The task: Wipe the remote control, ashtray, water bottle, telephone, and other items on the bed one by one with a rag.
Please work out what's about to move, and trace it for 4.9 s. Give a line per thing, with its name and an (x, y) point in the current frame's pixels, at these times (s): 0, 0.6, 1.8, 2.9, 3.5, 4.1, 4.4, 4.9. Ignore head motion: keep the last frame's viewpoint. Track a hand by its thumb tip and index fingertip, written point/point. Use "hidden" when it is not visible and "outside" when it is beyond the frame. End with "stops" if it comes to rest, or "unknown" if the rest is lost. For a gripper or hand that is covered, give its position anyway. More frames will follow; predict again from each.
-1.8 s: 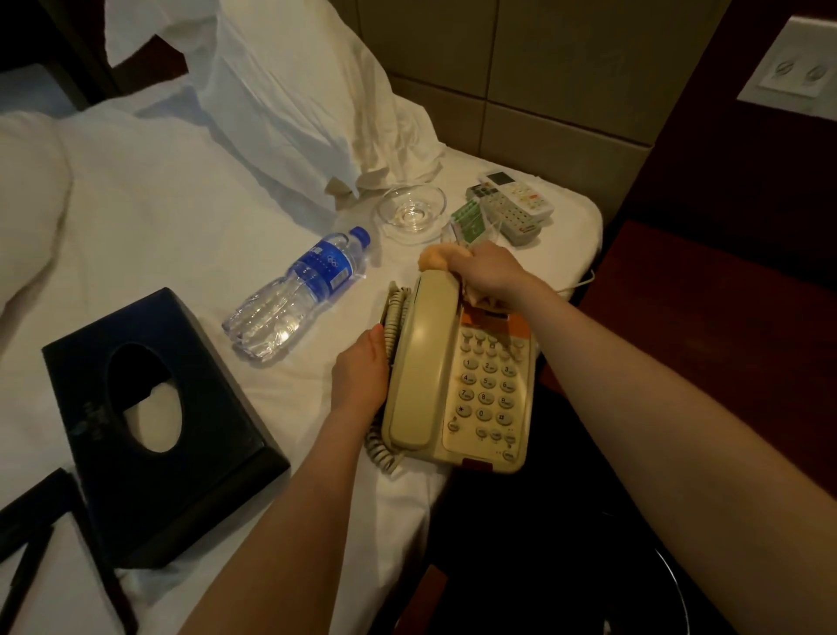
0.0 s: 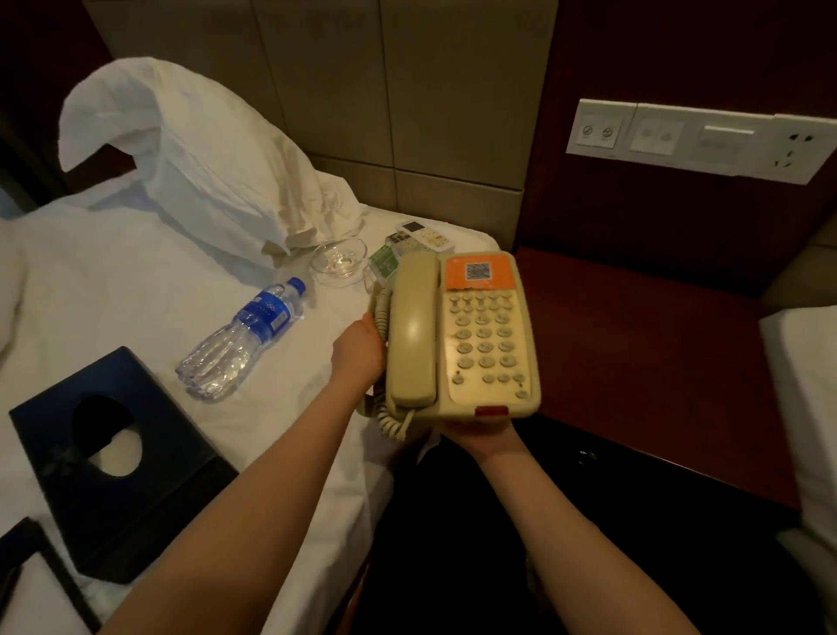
beige corded telephone: (458, 336) (372, 347) (367, 361) stops
orange cleaning rag: hidden (430, 427) (275, 447) (365, 377) (597, 420) (661, 475) (658, 448) (625, 468)
black tissue box: (115, 458) (115, 458) (99, 462) (234, 340) (542, 358) (595, 464) (598, 458) (583, 431)
left hand: (369, 321)/(369, 330) (313, 317)/(308, 315) (199, 416)/(106, 412) (333, 348)/(283, 296) (600, 401)/(563, 331) (663, 447)/(614, 454) (639, 428)/(605, 464) (623, 409)/(594, 447)
right hand: (466, 385)/(454, 374) (429, 369)/(410, 380) (273, 417)/(268, 422) (365, 337)/(360, 357) (592, 354)/(580, 373) (622, 460)/(635, 445) (671, 428)/(669, 410) (628, 455)/(635, 435)

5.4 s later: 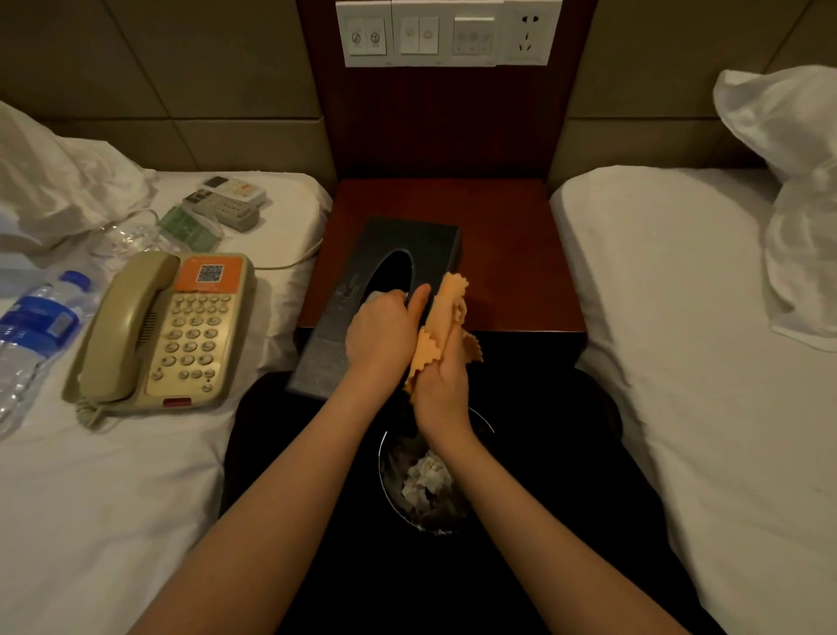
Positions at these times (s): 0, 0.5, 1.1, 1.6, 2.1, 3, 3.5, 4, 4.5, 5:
orange cleaning rag: (441, 327) (472, 259) (453, 261) (462, 270) (494, 268) (449, 279) (439, 293) (441, 287) (439, 293) (466, 315)
black tissue box: (379, 312) (378, 327) (377, 340) (397, 339) (383, 331) (358, 320) (378, 319) (384, 340) (384, 320) (387, 321)
left hand: (423, 283)/(407, 325) (423, 299)/(408, 341) (430, 317)/(409, 342) (436, 325)/(410, 360) (424, 329)/(377, 364) (420, 291)/(389, 329) (405, 291)/(408, 323) (405, 312)/(410, 337) (406, 297)/(394, 301) (414, 304)/(399, 329)
right hand: (426, 340)/(447, 298) (441, 279)/(445, 246) (422, 271)/(413, 237) (448, 242)/(448, 229) (505, 257)/(490, 299) (447, 281)/(451, 260) (429, 291)/(445, 269) (417, 292)/(431, 281) (427, 303)/(427, 291) (454, 324)/(453, 339)

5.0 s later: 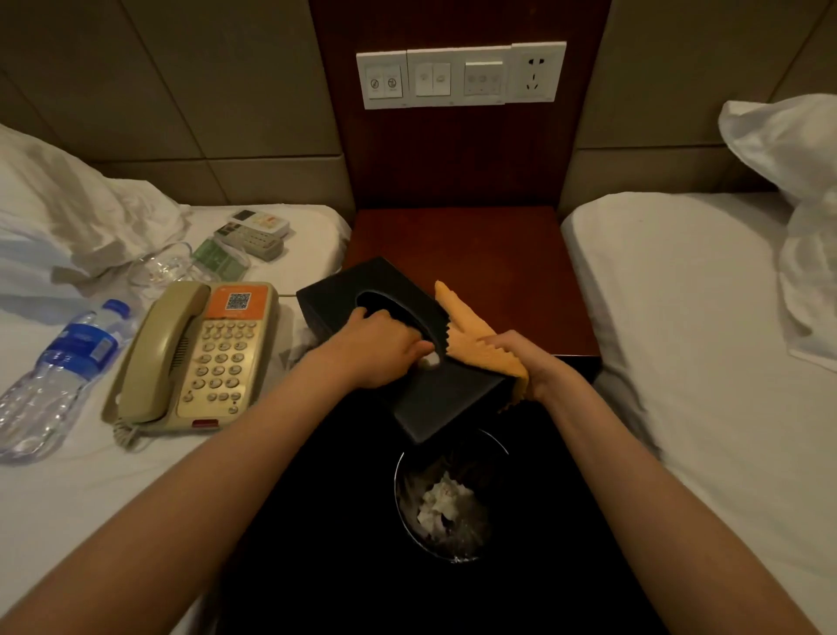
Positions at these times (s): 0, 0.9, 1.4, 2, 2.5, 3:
orange cleaning rag: (479, 340) (451, 295) (469, 293) (447, 303) (446, 327) (505, 279)
black tissue box: (403, 347) (370, 331) (380, 339) (365, 359) (390, 308) (396, 345)
left hand: (429, 330)/(415, 354) (419, 318)/(396, 352) (423, 330)/(416, 341) (415, 338)/(422, 343) (434, 312)/(451, 311) (408, 334)/(418, 331)
right hand: (467, 350)/(467, 364) (448, 326)/(464, 283) (467, 319)/(484, 293) (433, 333)/(440, 295) (408, 341)/(435, 313) (500, 265)/(495, 282)

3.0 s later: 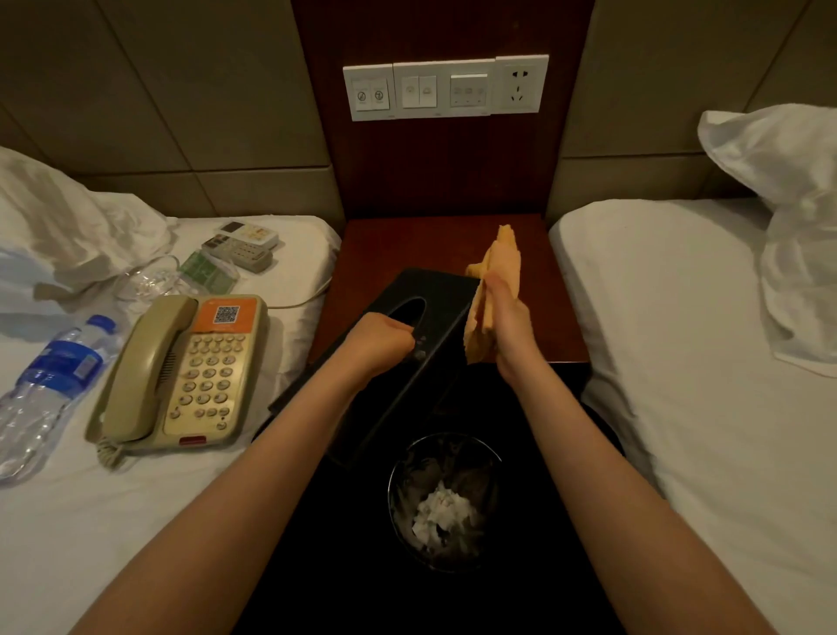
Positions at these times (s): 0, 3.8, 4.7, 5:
orange cleaning rag: (493, 288) hidden (311, 341) (221, 381)
black tissue box: (386, 356) (376, 339) outside outside
left hand: (398, 345)/(407, 342) (417, 325)/(382, 360) (176, 371)/(136, 409) (40, 442)/(10, 480)
right hand: (488, 274)/(484, 291) (424, 305)/(389, 335) (248, 341)/(263, 348) (141, 391)/(170, 390)

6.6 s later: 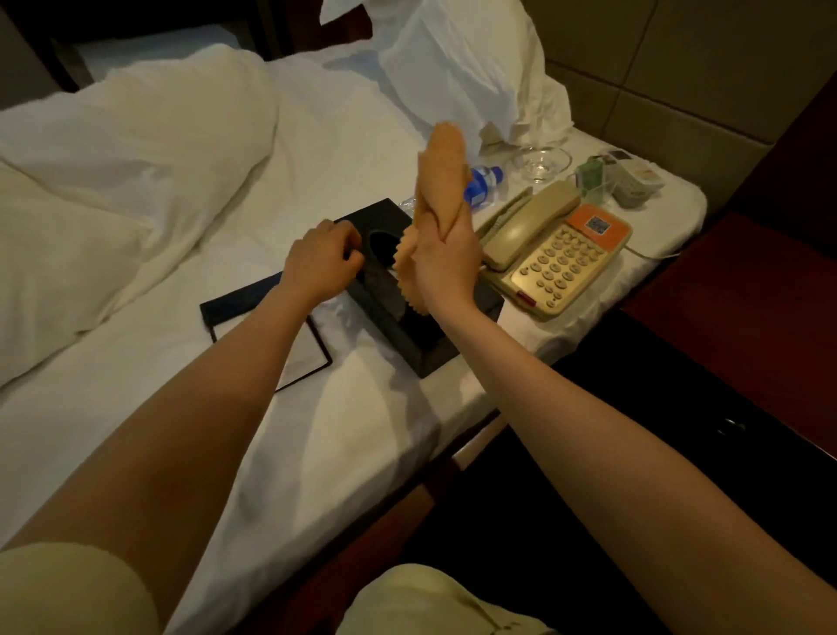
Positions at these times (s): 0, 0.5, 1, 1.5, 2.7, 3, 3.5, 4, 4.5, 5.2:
orange cleaning rag: (435, 209) (336, 332) (334, 334) (388, 254) (824, 433) (826, 488) (791, 412) (802, 429) (797, 467) (709, 379)
notepad in black holder: (265, 335) (265, 335) (253, 328) (315, 240) (760, 363) (755, 415) (729, 468) (733, 473) (732, 475) (737, 454)
black pen: hidden (257, 339) (264, 306) (319, 211) (731, 298) (706, 347) (686, 381) (695, 388) (694, 387) (680, 375)
left hand: (357, 250)/(354, 242) (271, 305)/(205, 301) (273, 307)/(225, 308) (327, 213)/(280, 219) (755, 300)/(725, 312) (730, 378)/(724, 380) (703, 420)/(702, 417) (722, 428)/(710, 420) (714, 429)/(699, 413) (698, 411)/(685, 402)
right hand: (429, 203)/(433, 200) (325, 324)/(339, 315) (308, 331)/(342, 319) (366, 250)/(393, 245) (788, 417)/(816, 416) (805, 465)/(836, 481) (729, 378)/(756, 347) (768, 387)/(783, 375) (799, 401)/(810, 442) (772, 438)/(765, 458)

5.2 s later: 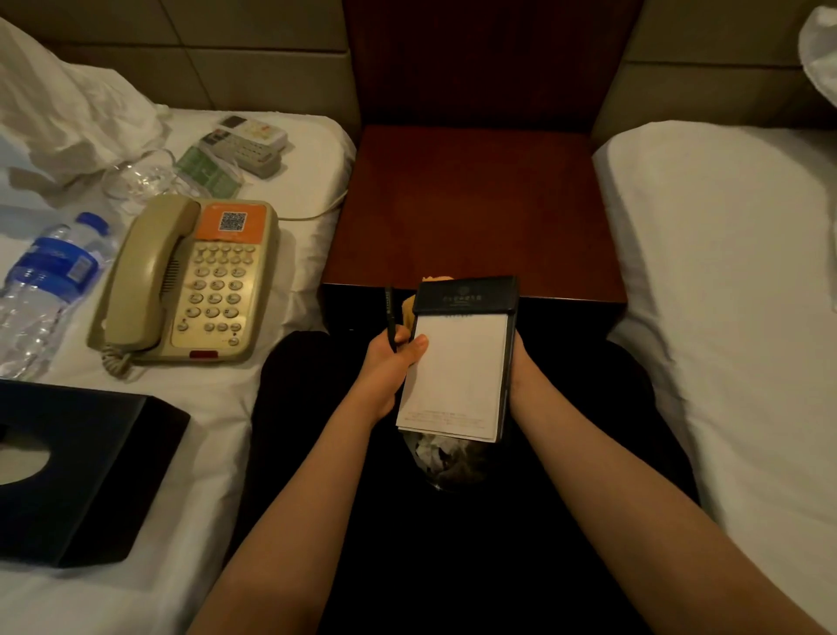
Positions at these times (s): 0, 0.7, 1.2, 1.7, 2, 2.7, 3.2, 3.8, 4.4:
orange cleaning rag: (411, 308) (476, 345) (476, 323) (462, 304) (513, 312) (450, 285) (373, 315) (79, 427) outside
notepad in black holder: (459, 360) (433, 336) (434, 356) (435, 290) (410, 298) (404, 256) (320, 271) outside outside
black pen: (391, 319) (364, 316) (384, 314) (376, 285) (341, 284) (355, 253) (275, 270) outside outside
left hand: (422, 339)/(403, 346) (397, 326)/(381, 340) (411, 326)/(411, 334) (406, 297)/(408, 294) (375, 293)/(369, 307) (375, 249)/(362, 260) (294, 269)/(290, 276) outside outside
right hand: (480, 316)/(475, 349) (469, 306)/(463, 314) (421, 330)/(431, 312) (414, 307)/(419, 321) (536, 288)/(522, 293) (452, 244)/(421, 239) (304, 255)/(308, 282) outside/(1, 402) outside

